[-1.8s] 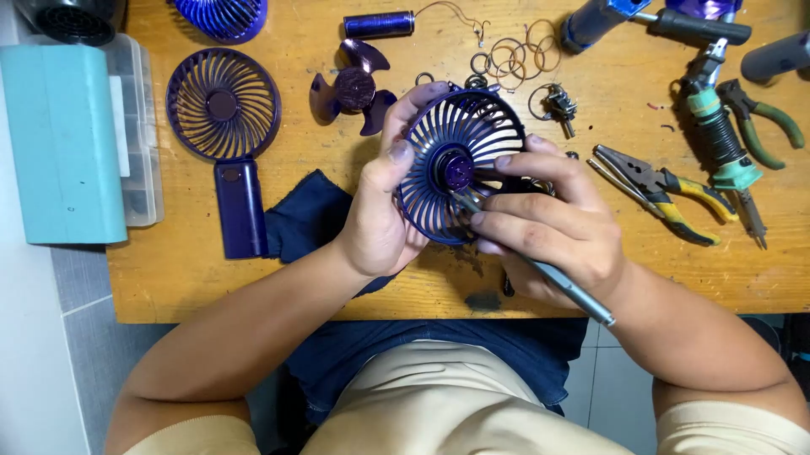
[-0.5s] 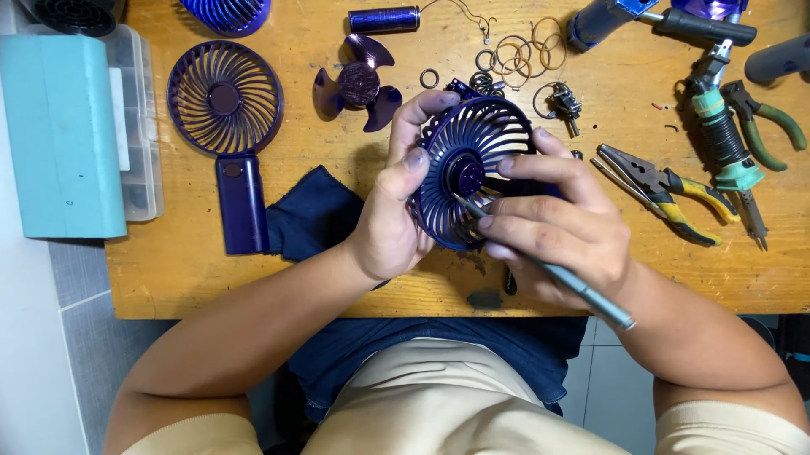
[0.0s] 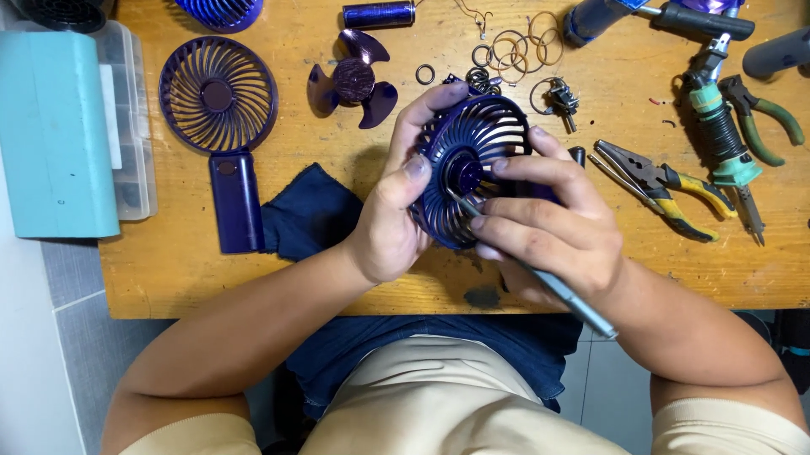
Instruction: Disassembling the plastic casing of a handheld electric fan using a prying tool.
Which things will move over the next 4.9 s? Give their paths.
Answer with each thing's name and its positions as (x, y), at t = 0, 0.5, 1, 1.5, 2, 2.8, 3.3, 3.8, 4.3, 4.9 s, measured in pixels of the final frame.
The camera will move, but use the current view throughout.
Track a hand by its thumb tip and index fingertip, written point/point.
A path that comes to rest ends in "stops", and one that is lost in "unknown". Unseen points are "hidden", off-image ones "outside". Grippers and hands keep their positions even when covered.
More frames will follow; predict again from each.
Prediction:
purple fan casing half with motor hub: (464, 173) (474, 192) (480, 196) (492, 200) (488, 198) (482, 193) (472, 184) (467, 185) (459, 182) (459, 172)
grey metal prying tool: (537, 268) (554, 297) (569, 298) (576, 304) (571, 299) (571, 294) (567, 289) (586, 284) (602, 266) (589, 234)
left hand: (424, 161)/(459, 96) (444, 219)/(465, 129) (447, 237)/(472, 148) (463, 259)/(490, 168) (460, 245)/(486, 150) (445, 226)/(473, 134) (425, 195)/(456, 103) (400, 166)/(452, 92) (392, 139)/(449, 80) (416, 114)/(481, 113)
right hand: (482, 253)/(475, 228) (507, 285)/(494, 250) (513, 284)/(501, 253) (516, 285)/(505, 252) (512, 280)/(500, 249) (522, 282)/(504, 251) (515, 275)/(498, 243) (531, 266)/(514, 241) (552, 249)/(534, 230) (531, 221)/(520, 203)

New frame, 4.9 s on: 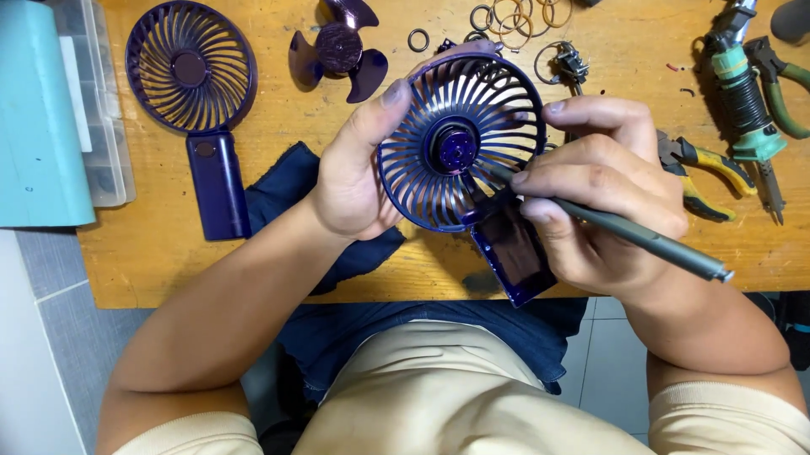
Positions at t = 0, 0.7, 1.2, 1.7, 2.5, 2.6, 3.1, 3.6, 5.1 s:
purple fan casing half with motor hub: (456, 152) (464, 162) (466, 169) (467, 172) (446, 158) (442, 159) (442, 151) stops
grey metal prying tool: (600, 220) (591, 235) (589, 240) (596, 233) (687, 124) (641, 130) (557, 146) (596, 129) (542, 149)
black rubber ring: hidden hidden hidden hidden (556, 155) (556, 155) (553, 143) (550, 132) (472, 160)
left hand: (406, 86)/(481, 84) (403, 96)/(465, 77) (412, 112)/(473, 90) (420, 115)/(475, 88) (429, 75)/(470, 110) (429, 79)/(465, 109) (434, 94)/(430, 104) (447, 110)/(432, 76) (336, 208)/(355, 187)
right hand: (535, 206)/(522, 185) (533, 217)/(518, 190) (532, 223)/(516, 192) (538, 215)/(522, 189) (644, 93)/(615, 84) (603, 93)/(579, 93) (568, 157)/(559, 146) (567, 132)/(571, 124) (488, 156)/(513, 139)

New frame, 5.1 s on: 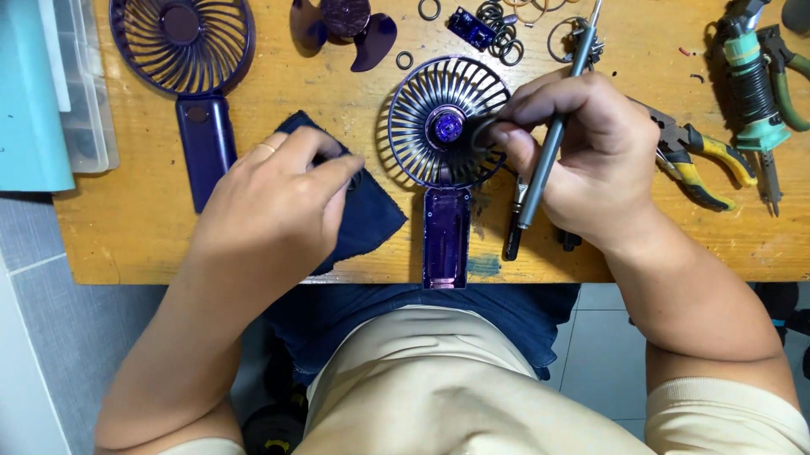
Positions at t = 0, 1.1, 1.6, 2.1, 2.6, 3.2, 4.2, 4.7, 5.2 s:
purple fan casing half with motor hub: (447, 128) (447, 128) (447, 128) (449, 130) (473, 113) (477, 142) (478, 154) (488, 176) (492, 195)
grey metal prying tool: (558, 124) (572, 123) (575, 58) stops
black rubber ring: (482, 135) hidden (473, 168) (472, 156) (480, 124) (480, 147) (479, 146) (492, 168) (499, 189)
left hand: (335, 184)/(356, 163) (431, 122)/(431, 123) (456, 168)/(456, 164) (419, 135)/(404, 70) (437, 86)/(447, 33) (486, 168)/(470, 35) (477, 169)/(485, 59) (488, 194)/(492, 86) (484, 217)/(500, 117)
right hand: (499, 132)/(526, 115) (579, 146)/(567, 140) (484, 168)/(487, 134) (484, 146)/(488, 132) (499, 130)/(501, 111) (490, 140)/(497, 124) (501, 134)/(503, 121) (523, 174)/(527, 151) (525, 210)/(530, 185)

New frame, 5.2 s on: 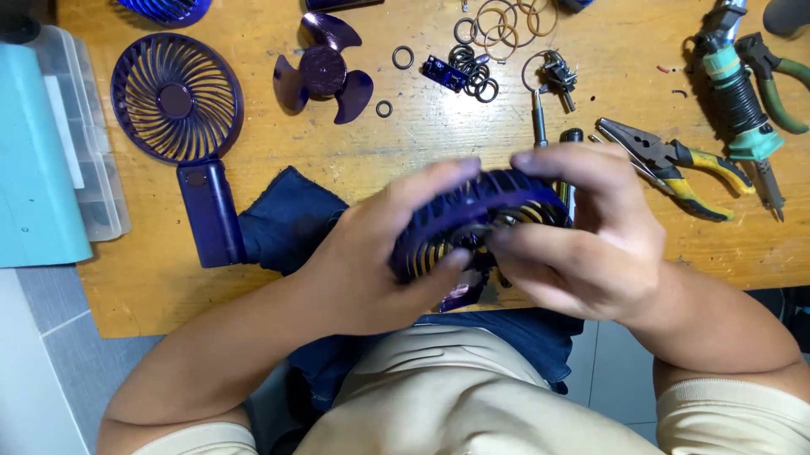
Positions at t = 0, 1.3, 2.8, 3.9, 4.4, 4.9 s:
purple fan casing half with motor hub: (471, 234) (461, 182) (461, 183) (461, 191) stops
black rubber ring: (473, 233) (461, 174) (464, 177) (459, 185) stops
left hand: (462, 260)/(465, 168) (447, 193)/(434, 104) (450, 193)/(438, 110) (456, 205)/(454, 121) (440, 189)/(445, 116) (435, 197)/(445, 113)
right hand: (501, 250)/(503, 226) (474, 184)/(482, 175) (487, 171)/(495, 173) (480, 173)/(482, 177) (479, 180)/(474, 173) (461, 212)/(466, 168)

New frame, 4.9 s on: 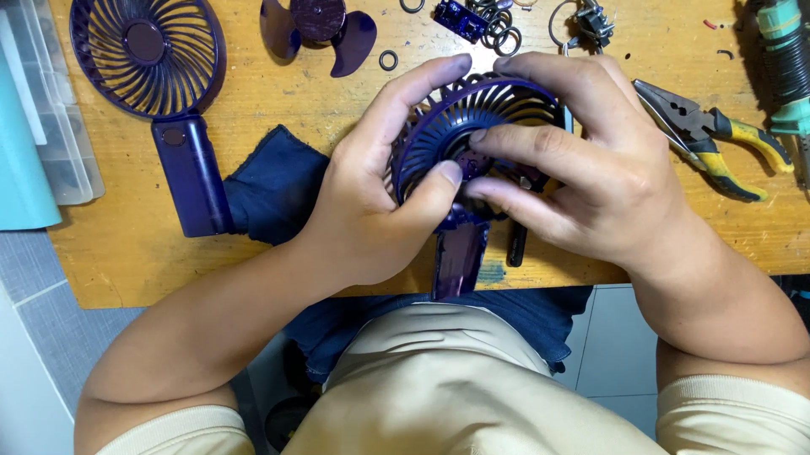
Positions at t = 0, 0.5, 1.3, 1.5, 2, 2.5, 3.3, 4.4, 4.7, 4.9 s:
black rubber ring: (468, 155) (474, 153) (474, 150) (475, 148) (472, 143) (483, 155) (472, 141) (471, 140) (476, 143) (477, 142)
left hand: (444, 165)/(460, 64) (449, 172)/(462, 57) (451, 170)/(460, 54) (446, 167)/(459, 50) (436, 163)/(450, 51) (452, 173)/(469, 66) (439, 158)/(453, 53) (437, 162)/(438, 53) (444, 165)/(445, 60) (450, 165)/(448, 61)
right hand: (471, 183)/(480, 133) (475, 177)/(489, 127) (478, 180)/(489, 121) (494, 176)/(489, 119) (502, 152)/(604, 110) (510, 150)/(573, 82) (510, 143)/(592, 103) (502, 158)/(618, 84) (482, 159)/(522, 80) (484, 156)/(519, 81)

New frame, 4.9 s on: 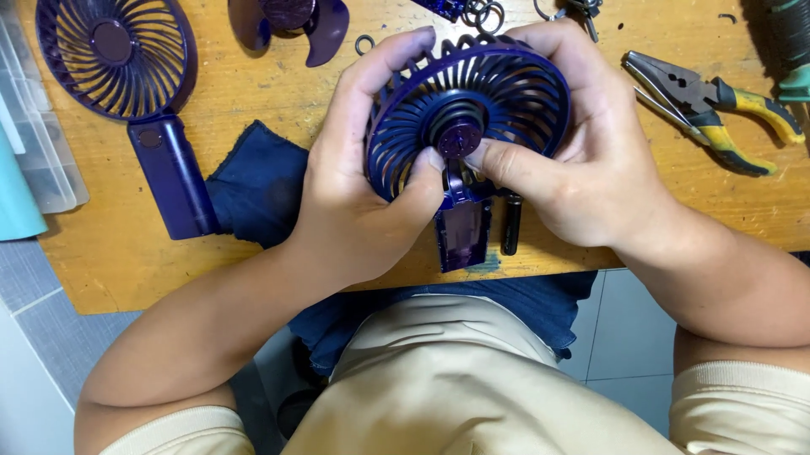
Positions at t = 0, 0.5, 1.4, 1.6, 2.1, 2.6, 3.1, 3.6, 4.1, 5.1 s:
purple fan casing half with motor hub: (459, 136) (452, 138) (455, 153) (455, 152) (459, 161) (461, 161) (457, 144) (454, 147) (465, 147) (463, 161)
black rubber ring: (457, 128) (450, 128) (453, 138) (453, 137) (456, 145) (458, 144) (454, 126) (452, 131) (464, 132) (461, 148)
left hand: (429, 154)/(418, 42) (430, 152)/(416, 35) (413, 152)/(417, 56) (413, 152)/(421, 58) (416, 157)/(428, 67) (420, 155)/(440, 66) (424, 129)/(440, 52) (431, 128)/(441, 67) (438, 134)/(444, 59) (431, 164)/(446, 69)
right hand: (465, 142)/(499, 59) (475, 136)/(498, 68) (490, 127)/(513, 101) (489, 125)/(514, 102) (494, 131)/(527, 119) (494, 124)/(542, 134) (481, 108)/(518, 119) (480, 116)/(500, 115) (489, 114)/(513, 116) (488, 150)/(484, 80)

